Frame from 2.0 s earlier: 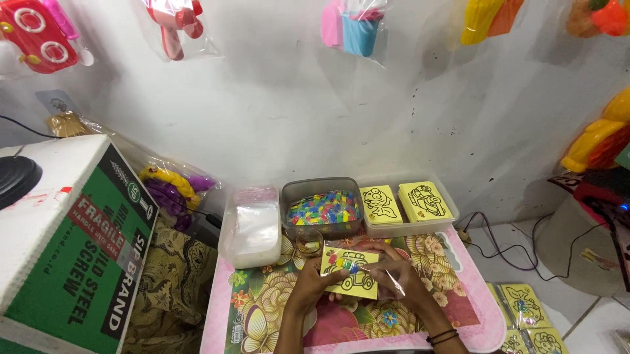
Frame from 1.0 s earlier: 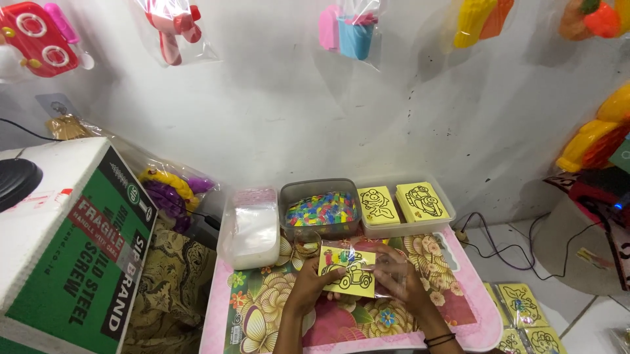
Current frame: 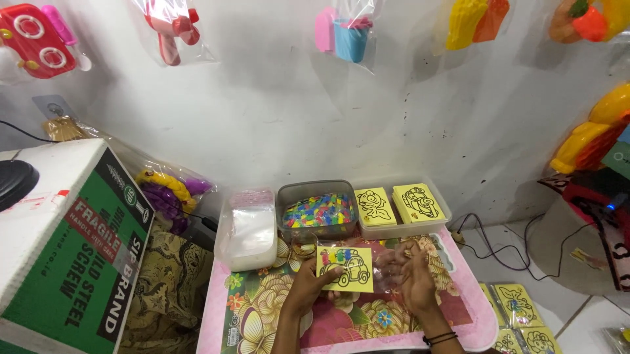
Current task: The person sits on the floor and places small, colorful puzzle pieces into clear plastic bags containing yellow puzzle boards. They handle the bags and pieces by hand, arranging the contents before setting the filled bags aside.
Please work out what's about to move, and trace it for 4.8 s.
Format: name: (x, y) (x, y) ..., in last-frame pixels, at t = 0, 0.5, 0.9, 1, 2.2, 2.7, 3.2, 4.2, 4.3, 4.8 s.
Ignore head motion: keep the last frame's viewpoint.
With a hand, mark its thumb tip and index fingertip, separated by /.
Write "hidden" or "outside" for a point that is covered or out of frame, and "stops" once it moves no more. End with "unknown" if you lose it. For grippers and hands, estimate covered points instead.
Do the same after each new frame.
clear bag with yellow car board and colorful pieces: (348, 269) (359, 256) (367, 279) (367, 282) (372, 281) (374, 277) (374, 271) (362, 271) (362, 272) (367, 284)
left hand: (340, 270)/(338, 268) (339, 269)/(346, 273) (343, 274)/(346, 262) (347, 275)/(349, 270) (345, 270)/(348, 269) (346, 270)/(347, 260) (367, 281)/(362, 254) (360, 277)/(355, 249) (361, 277)/(354, 249) (355, 273)/(349, 242)
right hand: (416, 251)/(399, 253) (387, 263)/(411, 230) (387, 260)/(403, 232) (384, 262)/(398, 232) (383, 258)/(379, 260) (383, 254)/(382, 256) (385, 259)/(386, 238) (364, 271)/(365, 249) (366, 270)/(367, 245) (383, 268)/(388, 241)

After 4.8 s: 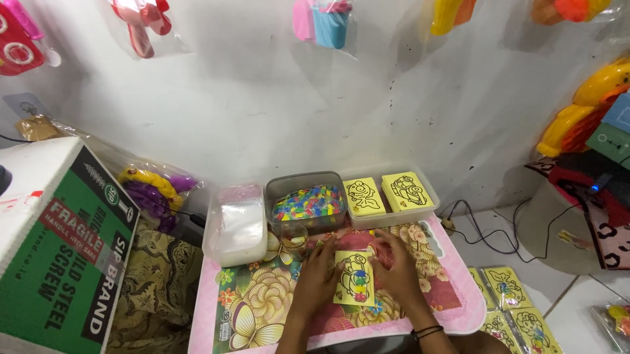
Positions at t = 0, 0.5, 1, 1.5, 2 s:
clear bag with yellow car board and colorful pieces: (354, 277) (355, 278) (362, 278) (357, 275) (362, 265)

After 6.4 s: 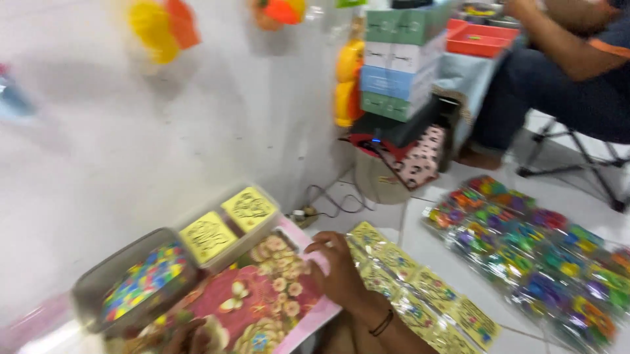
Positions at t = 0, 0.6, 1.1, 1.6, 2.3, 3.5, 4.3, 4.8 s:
clear plastic bag: hidden outside outside outside outside (198, 318) (193, 310) (202, 304)
left hand: (201, 331)/(203, 324) (176, 350)/(176, 329) outside/(151, 350) outside outside (177, 341)/(178, 333) (173, 353)/(162, 353) (185, 321)/(174, 311)
right hand: (312, 266)/(308, 256) (190, 324)/(200, 325) (207, 303)/(228, 306) (209, 293)/(231, 301) (206, 290)/(226, 302) (206, 296)/(203, 280) (226, 265)/(228, 250) (225, 268)/(227, 248)

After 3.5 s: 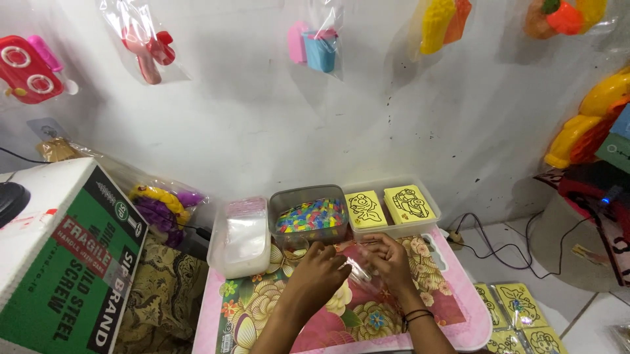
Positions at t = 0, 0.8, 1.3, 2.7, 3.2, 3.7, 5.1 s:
clear plastic bag: (358, 267) (352, 259) (360, 259) (360, 257) stops
left hand: (340, 274)/(341, 269) (328, 281)/(318, 276) (342, 263)/(333, 251) (336, 261)/(341, 264) (334, 262)/(338, 261) (334, 262)/(338, 272) (331, 261)/(336, 273)
right hand: (363, 254)/(363, 241) (385, 238)/(390, 227) (386, 241)/(392, 225) (389, 242)/(394, 231) (392, 239)/(395, 230) (391, 241)/(380, 221) (397, 211)/(407, 200)

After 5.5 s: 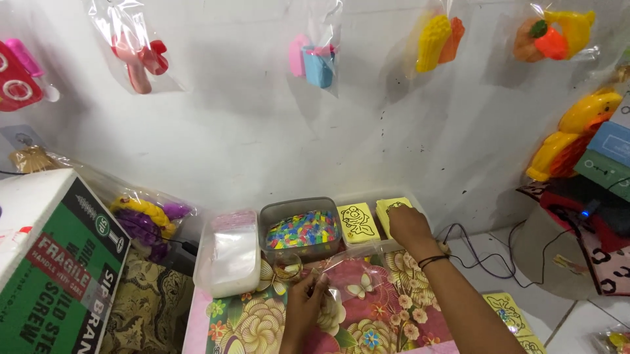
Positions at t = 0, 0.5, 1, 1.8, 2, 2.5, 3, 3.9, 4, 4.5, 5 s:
clear plastic bag: (349, 269) (350, 271) (346, 269) (345, 270) (346, 267) (348, 275) (347, 276) (351, 286) stops
yellow puzzle board with car drawing: (395, 213) (394, 216) (427, 246) (405, 256) (405, 258) (396, 264) (395, 266) (372, 282) (374, 282) (359, 284) (348, 288)
left hand: (326, 278)/(329, 292) (326, 279)/(330, 291) (320, 276)/(325, 287) (321, 276)/(326, 288) (322, 278)/(327, 290) (324, 278)/(327, 290) (325, 280)/(326, 286) (334, 289)/(337, 294) (336, 291)/(337, 293) (342, 299)/(333, 300) (337, 296)/(335, 289)
right hand: (398, 222)/(399, 223) (405, 221)/(394, 202) (449, 251)/(430, 238) (417, 263)/(433, 241) (417, 262)/(432, 242) (408, 266)/(419, 242) (406, 266)/(418, 243) (371, 289)/(380, 249) (374, 284)/(383, 248) (376, 281)/(375, 276) (378, 283)/(375, 275)

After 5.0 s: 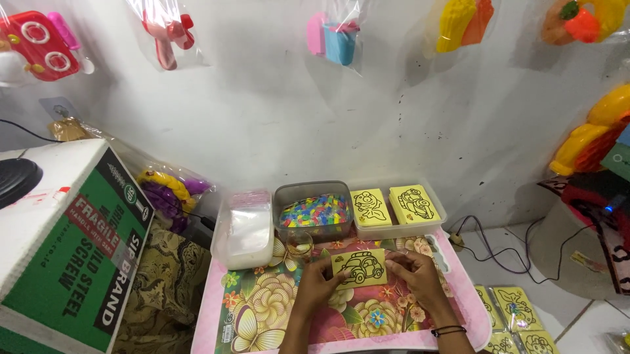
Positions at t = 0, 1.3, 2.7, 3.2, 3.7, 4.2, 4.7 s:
left hand: (348, 276)/(347, 269) (343, 273)/(341, 262) (340, 269)/(342, 265) (341, 269)/(342, 266) (339, 267)/(342, 262) stops
right hand: (389, 266)/(386, 258) (392, 265)/(384, 264) (390, 269)/(380, 259) (389, 269)/(381, 256) (397, 260)/(387, 248) stops

